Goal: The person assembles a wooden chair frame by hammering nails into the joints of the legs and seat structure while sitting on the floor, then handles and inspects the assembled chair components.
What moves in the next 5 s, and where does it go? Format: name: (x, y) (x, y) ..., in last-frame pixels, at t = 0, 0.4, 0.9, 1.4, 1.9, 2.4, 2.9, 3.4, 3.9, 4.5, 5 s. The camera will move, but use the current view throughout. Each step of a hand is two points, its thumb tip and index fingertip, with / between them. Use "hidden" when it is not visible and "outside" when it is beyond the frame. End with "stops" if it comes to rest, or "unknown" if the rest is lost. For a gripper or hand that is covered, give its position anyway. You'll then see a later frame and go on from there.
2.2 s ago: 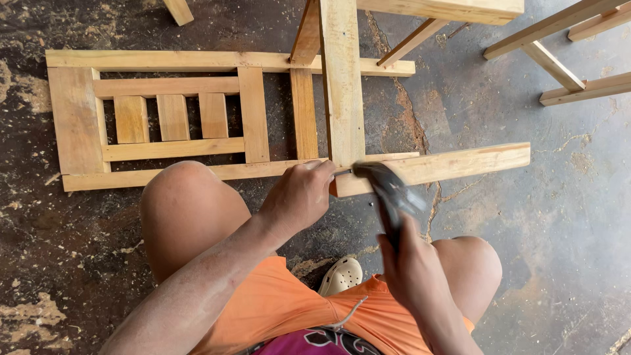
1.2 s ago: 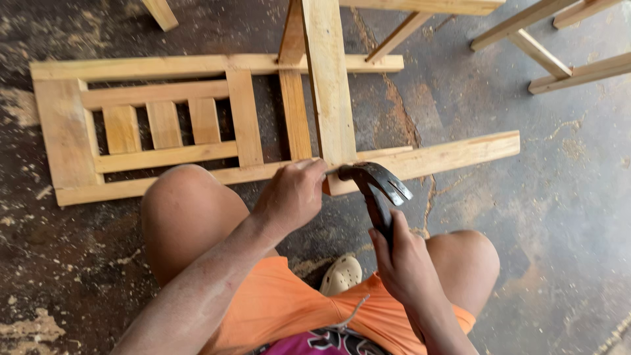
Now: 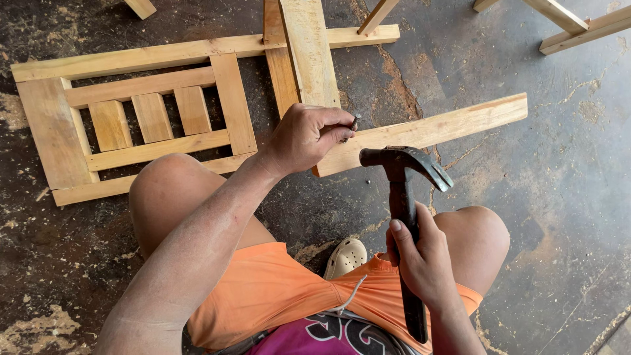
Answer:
black claw hammer: (402, 205) (459, 183) (438, 179) (508, 172) (444, 184) (445, 184) (442, 184) (501, 170) (438, 183) (446, 181) (501, 183)
steel nail: (355, 121) (358, 127) (364, 132) (363, 133) (361, 127) (362, 126) (364, 129) (364, 129) (360, 119) (359, 123) (360, 128)
right hand: (393, 220)/(394, 213) (442, 213)/(444, 205) (425, 212)/(444, 168) (464, 207)/(491, 173) (433, 210)/(448, 168) (433, 208)/(448, 163) (430, 209)/(447, 165) (468, 214)/(500, 165) (427, 203)/(441, 165) (431, 203)/(447, 159) (466, 212)/(489, 167)

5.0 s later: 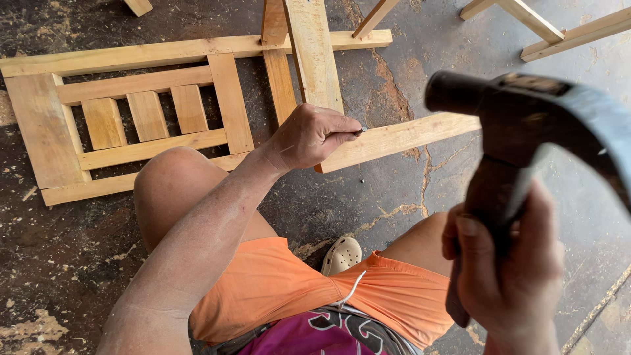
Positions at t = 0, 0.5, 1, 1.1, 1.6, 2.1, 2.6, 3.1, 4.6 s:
black claw hammer: (501, 182) (442, 197) (422, 213) (417, 208) (403, 206) (409, 194) (390, 128) (368, 35) outside
steel nail: (360, 131) (343, 117) (347, 175) (348, 170) (351, 151) (341, 85) outside outside outside
left hand: (357, 136)/(360, 131) (338, 124)/(346, 124) (327, 163)/(344, 155) (330, 163)/(344, 153) (339, 148)/(345, 144) (332, 94)/(334, 92) outside outside outside
right hand: (469, 210)/(489, 168) (432, 218)/(441, 181) (415, 231)/(423, 199) (410, 228)/(422, 195) (397, 216)/(401, 190) (408, 209)/(405, 176) (383, 143)/(383, 112) (356, 55)/(369, 23) (370, 4)/outside

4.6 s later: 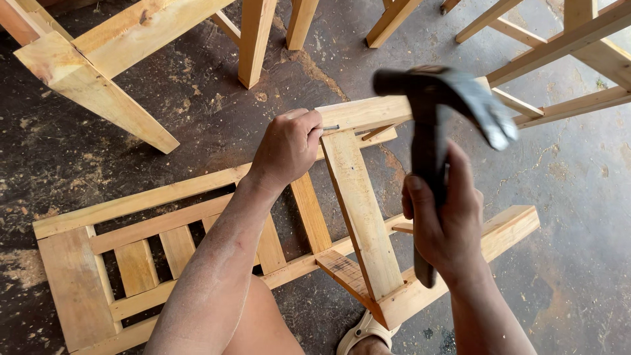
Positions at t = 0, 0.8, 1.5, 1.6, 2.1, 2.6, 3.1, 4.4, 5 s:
black claw hammer: (429, 158) (378, 166) (424, 177) (420, 176) (414, 173) (407, 173) (413, 156) (486, 137) (424, 154)
steel nail: (329, 128) (325, 133) (329, 96) (340, 106) (344, 107) (345, 108) stops
left hand: (320, 126)/(315, 133) (317, 126)/(314, 132) (331, 99)/(333, 100) (341, 107)/(340, 108) (344, 110)/(347, 110) (346, 111)/(349, 111) stops
right hand: (406, 181)/(419, 147) (372, 174)/(376, 152) (413, 194)/(423, 161) (411, 195)/(418, 162) (403, 189)/(411, 159) (398, 189)/(406, 160) (399, 177)/(414, 137) (465, 168)/(503, 108) (414, 176)/(435, 124)

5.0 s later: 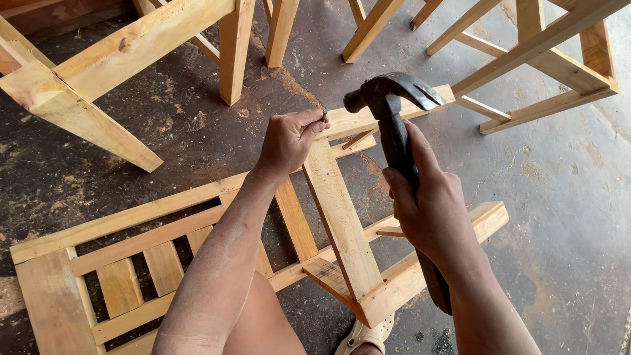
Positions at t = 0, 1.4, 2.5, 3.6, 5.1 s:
black claw hammer: (397, 153) (496, 321) (470, 268) (469, 299) (427, 290)
steel nail: (324, 116) (260, 103) hidden hidden hidden
wooden chair frame with slatted back: (295, 219) (307, 213) (314, 218) (307, 220) (256, 246)
left hand: (324, 119)/(328, 112) (271, 114)/(273, 113) (285, 131)/(303, 124) (312, 206)/(348, 224) (330, 297)/(328, 313)
right hand: (389, 175)/(405, 123) (486, 306)/(485, 312) (449, 253)/(453, 253) (450, 282)/(454, 289) (405, 276)/(396, 275)

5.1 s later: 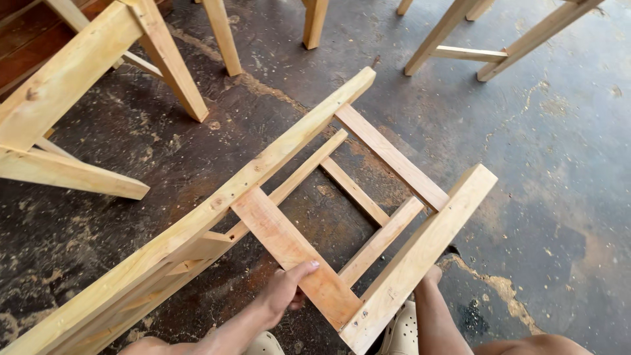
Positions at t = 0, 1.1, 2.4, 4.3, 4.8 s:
black claw hammer: (450, 252) (514, 229) (503, 244) hidden hidden
wooden chair frame with slatted back: (251, 232) (231, 242) stops
left hand: (310, 263)/(313, 279) (456, 195)/(460, 189) (456, 195)/(469, 187) (226, 220)/(226, 211) (184, 304)/(182, 294)
right hand: (422, 242)/(414, 244) (495, 232)/(492, 228) (499, 266)/(511, 237) unknown

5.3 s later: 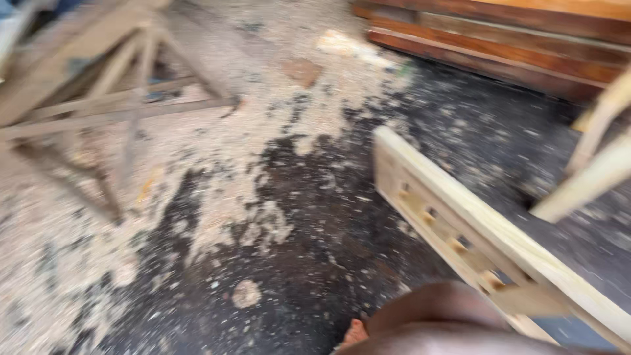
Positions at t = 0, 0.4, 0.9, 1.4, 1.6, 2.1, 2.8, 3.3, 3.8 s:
left hand: (514, 237)/(514, 232) outside outside outside outside outside outside outside outside
right hand: (530, 328)/(545, 316) outside outside outside outside outside outside outside outside

